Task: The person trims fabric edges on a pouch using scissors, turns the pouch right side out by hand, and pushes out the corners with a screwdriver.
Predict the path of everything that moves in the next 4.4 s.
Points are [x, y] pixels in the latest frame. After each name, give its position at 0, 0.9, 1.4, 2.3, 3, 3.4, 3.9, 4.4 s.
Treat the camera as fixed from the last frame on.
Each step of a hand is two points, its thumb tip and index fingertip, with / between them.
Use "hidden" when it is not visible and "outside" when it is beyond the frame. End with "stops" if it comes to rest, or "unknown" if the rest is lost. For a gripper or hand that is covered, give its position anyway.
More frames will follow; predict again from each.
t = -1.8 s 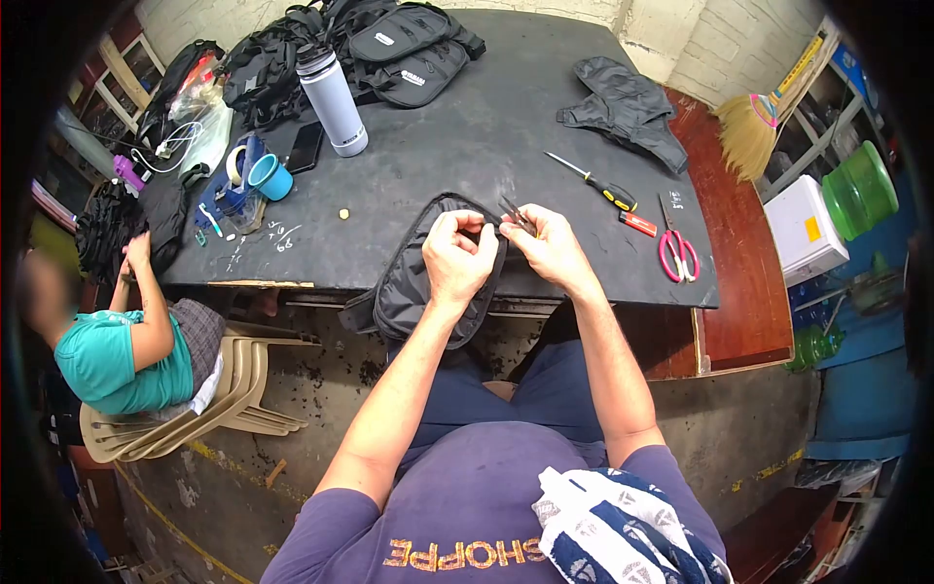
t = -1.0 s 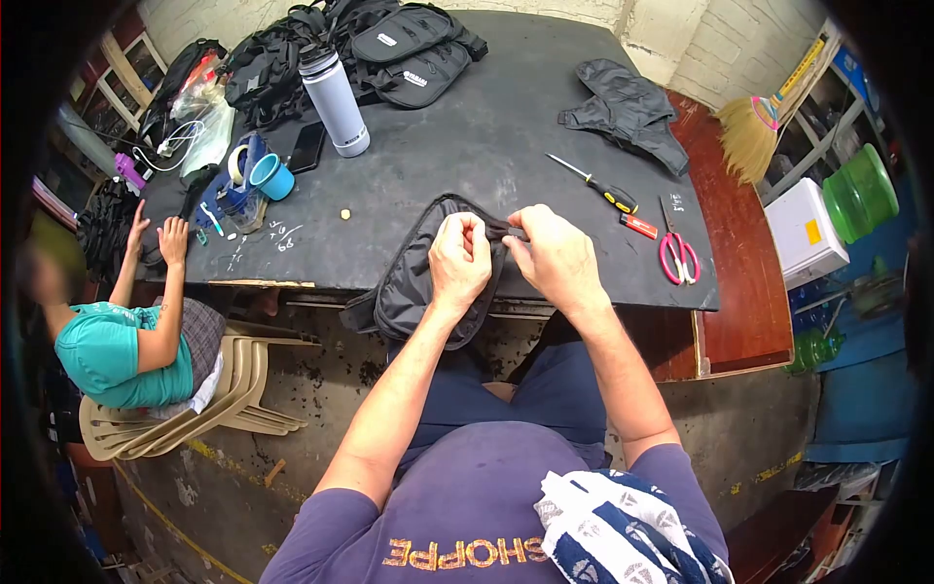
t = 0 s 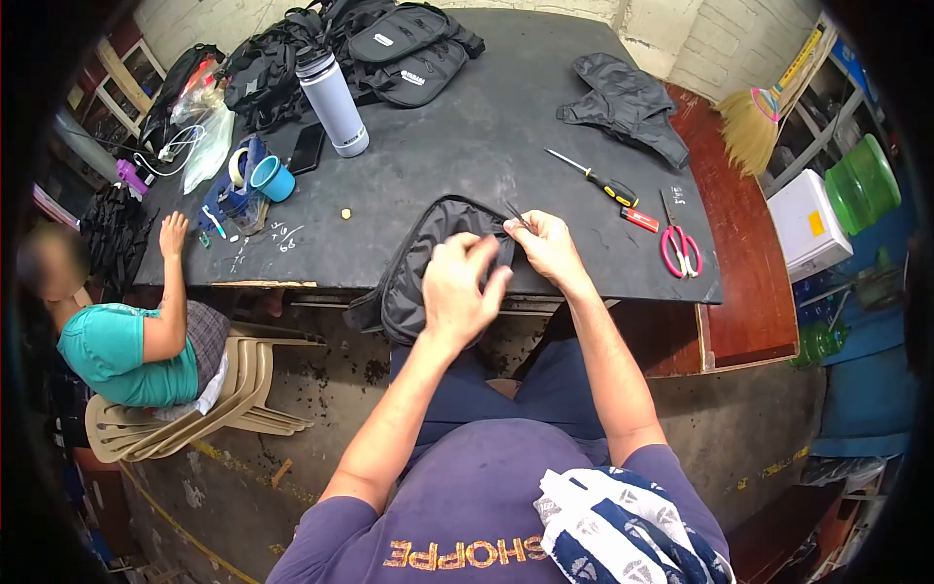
black Yamaha zip pouch: [417, 270] [461, 265] [485, 261] [439, 224] [440, 224] [460, 227] [444, 242] [444, 241]
small thread snips: [521, 219] [547, 226] [590, 238] [539, 266] [524, 244] [523, 244] [524, 271] [525, 294]
left hand: [492, 253]/[487, 245] [420, 223]/[415, 219] [492, 198]/[492, 195] [498, 263]/[491, 247] [487, 259]/[486, 255] [461, 251]/[458, 248] [451, 317]/[449, 310] [435, 302]/[432, 298]
right hand: [507, 222]/[510, 231] [528, 229]/[526, 245] [563, 229]/[579, 214] [525, 260]/[526, 264] [520, 253]/[529, 237] [516, 251]/[530, 242] [496, 301]/[512, 326] [506, 290]/[521, 316]

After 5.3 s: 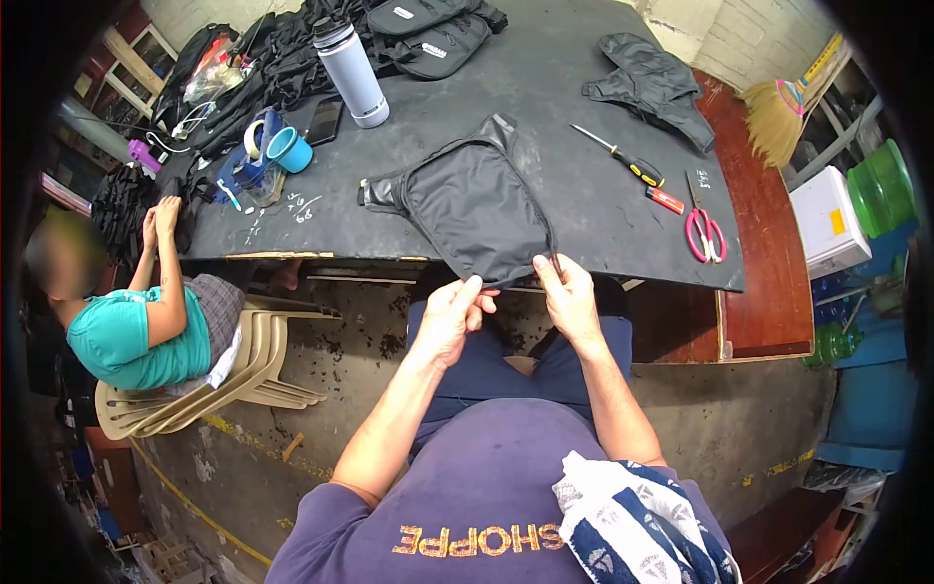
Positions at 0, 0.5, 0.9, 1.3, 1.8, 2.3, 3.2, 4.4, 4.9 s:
black Yamaha zip pouch: [470, 209] [473, 217] [478, 209] [480, 198] [488, 200] [531, 196] [431, 288] [431, 335] [437, 251]
small thread snips: [555, 263] [584, 235] [590, 218] [602, 211] [617, 202] stops
left hand: [480, 275]/[495, 300] [460, 295]/[463, 307] [390, 255]/[391, 243] [419, 239]/[397, 211] [426, 248]/[399, 220] [478, 300]/[476, 278] [461, 280]/[463, 250] [494, 324]/[485, 270] [504, 278]/[495, 233]
right hand: [536, 258]/[545, 281] [570, 233]/[578, 261] [574, 226]/[574, 236] [586, 207]/[598, 184] [484, 336]/[491, 329] [473, 228]/[501, 240] [410, 393]/[432, 386] [478, 269]/[470, 254] [583, 240]/[524, 240]

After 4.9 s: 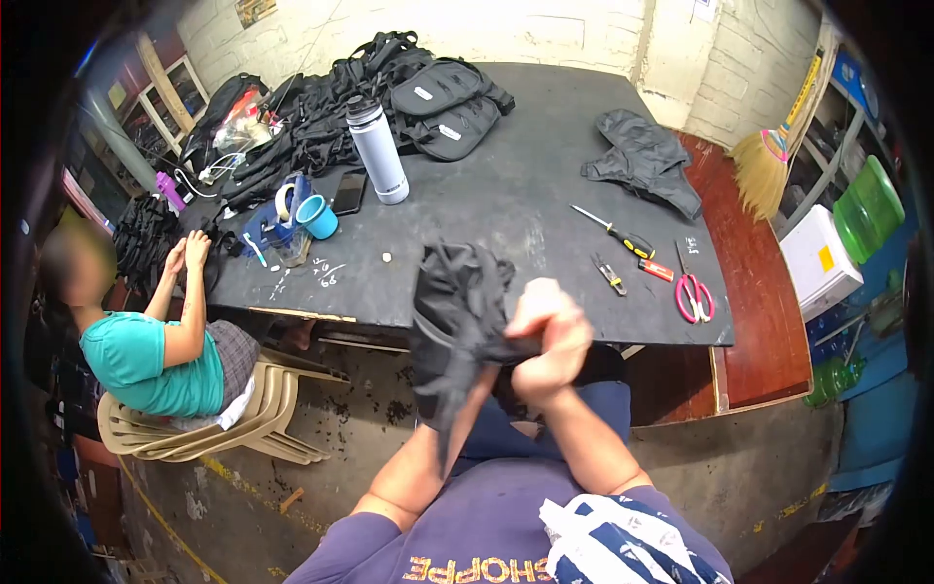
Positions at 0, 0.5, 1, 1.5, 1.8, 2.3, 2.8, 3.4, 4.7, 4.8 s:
black Yamaha zip pouch: [458, 321] [427, 339] [490, 311] [447, 248] [547, 317] [506, 380] [490, 400] [510, 393] [481, 370] [450, 349]
left hand: [514, 344]/[506, 307] [456, 338]/[452, 319] [509, 378]/[508, 380] [492, 285]/[477, 305] [526, 377]/[505, 386] [494, 331]/[488, 324] [481, 338]/[474, 360] [471, 355]/[468, 354] [478, 384]/[489, 358] [443, 366]/[454, 335]
right hand: [576, 312]/[530, 313] [492, 368]/[483, 357] [511, 259]/[512, 266] [550, 251]/[519, 274] [611, 209]/[589, 239] [511, 272]/[514, 313] [510, 353]/[518, 332] [545, 333]/[530, 334] [415, 487]/[431, 474] [441, 472]/[451, 465]

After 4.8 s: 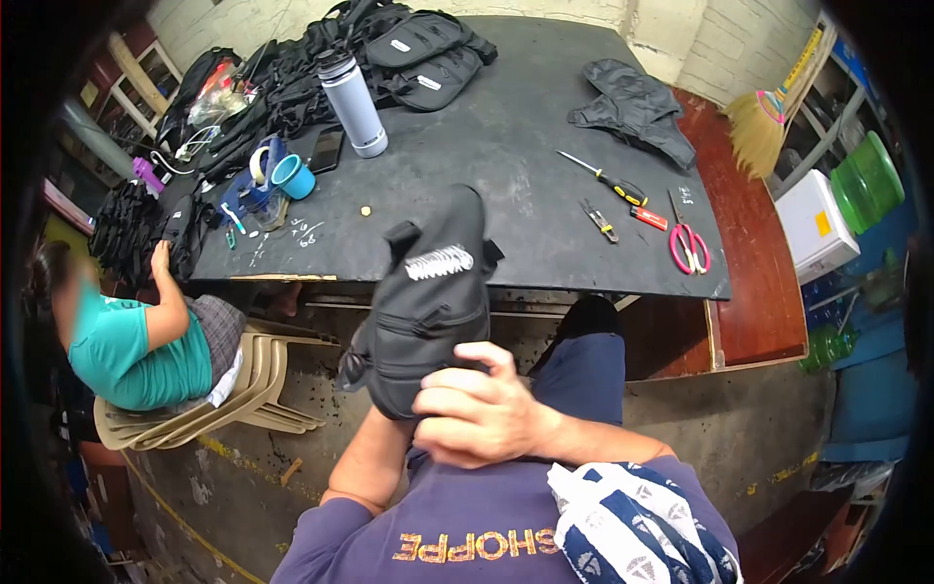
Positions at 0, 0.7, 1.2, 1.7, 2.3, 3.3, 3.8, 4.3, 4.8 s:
black Yamaha zip pouch: [430, 299] [381, 311] [457, 366] [466, 376] [443, 356] [437, 357] [443, 354] [432, 318] [428, 285]
left hand: [424, 318]/[436, 284] [442, 304]/[432, 254] [488, 348]/[490, 302] [492, 360]/[495, 320] [485, 352]/[489, 317] [486, 351]/[496, 308] [470, 356]/[470, 307] [443, 330]/[445, 288] [395, 292]/[423, 265]
right hand: [427, 434]/[436, 425] [442, 402]/[447, 401] [454, 245]/[450, 272] [437, 272]/[454, 308] [505, 287]/[508, 278] [491, 285]/[494, 273] [518, 277]/[515, 275] [515, 282]/[526, 261] [498, 293]/[487, 303]

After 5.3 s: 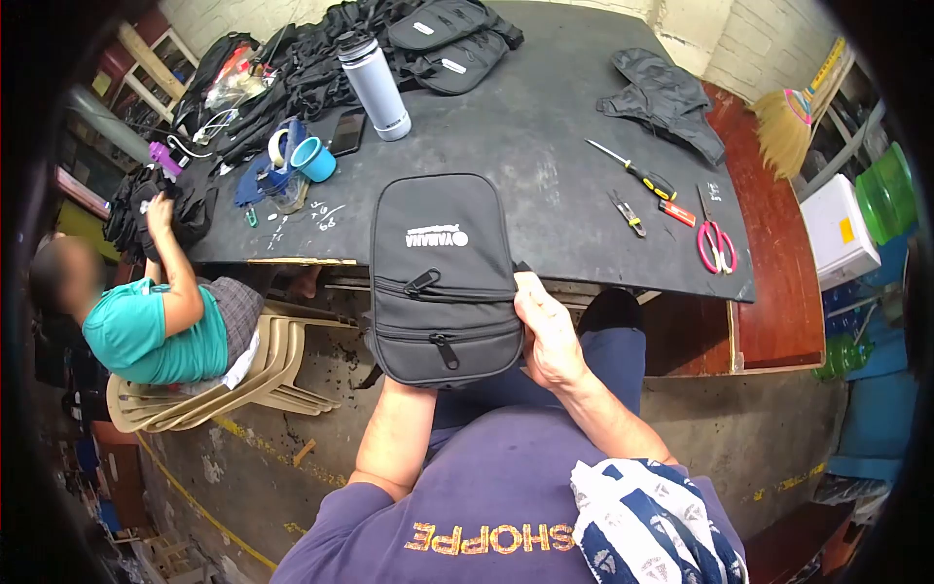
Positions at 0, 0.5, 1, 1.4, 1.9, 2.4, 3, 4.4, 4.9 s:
black Yamaha zip pouch: [444, 280] [444, 290] [483, 267] [495, 193] [492, 184] [489, 194] stops
small thread snips: [629, 215] [629, 215] [629, 215] [629, 215] [624, 205] [632, 207] [608, 247] [597, 245] [599, 245]
left hand: [399, 281]/[430, 253] [483, 300]/[470, 247] [414, 291]/[438, 267] [466, 236]/[473, 217] [561, 226]/[562, 220] [562, 234]/[563, 229] [571, 236]/[568, 229] stops
right hand: [513, 294]/[500, 294] [531, 248]/[540, 232] [594, 224]/[589, 219] [551, 238]/[552, 234] [616, 227]/[626, 215] [635, 215]/[642, 211] [602, 254]/[614, 240] [593, 251]/[604, 243] [597, 253]/[607, 242]

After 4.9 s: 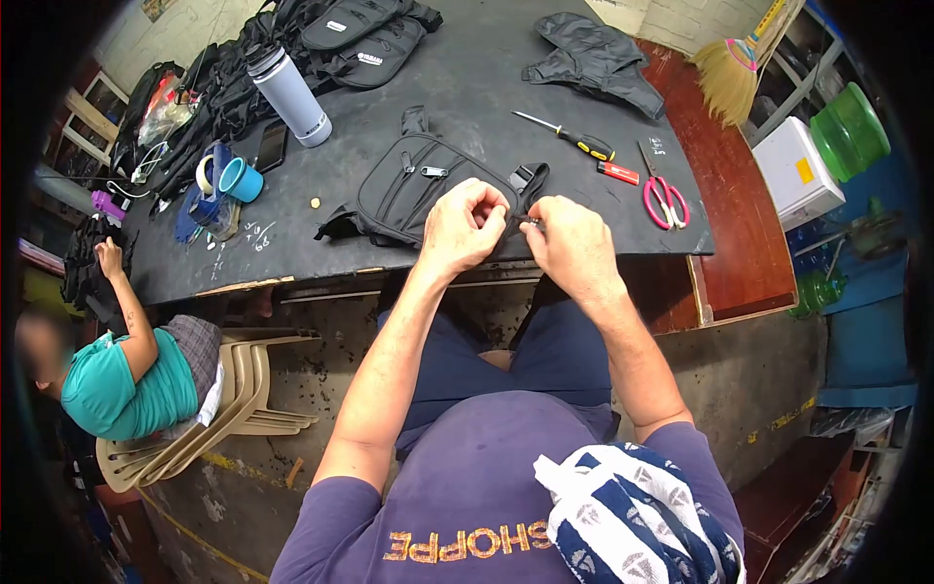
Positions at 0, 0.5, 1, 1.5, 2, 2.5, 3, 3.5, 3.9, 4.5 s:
black Yamaha zip pouch: [414, 190] [424, 181] [399, 182] stops
small thread snips: [530, 220] [512, 219] [447, 233] [446, 239] [444, 238] [440, 241] [409, 238] [398, 247] [428, 234] [480, 215]
left hand: [503, 213]/[497, 209] [457, 253]/[464, 237] [395, 269]/[386, 262] [393, 254]/[384, 253] [396, 262]/[391, 264] [385, 249]/[391, 252] [387, 247]/[392, 251] [388, 250]/[392, 255] [388, 251]/[392, 254] [379, 274]/[388, 288]
right hand: [532, 228]/[541, 215] [516, 224]/[507, 205] [442, 243]/[440, 221] [438, 249]/[440, 229] [440, 246]/[439, 225] [438, 249]/[438, 223] [421, 251]/[419, 229] [417, 255]/[415, 242] [417, 255]/[415, 243] [455, 210]/[465, 199]

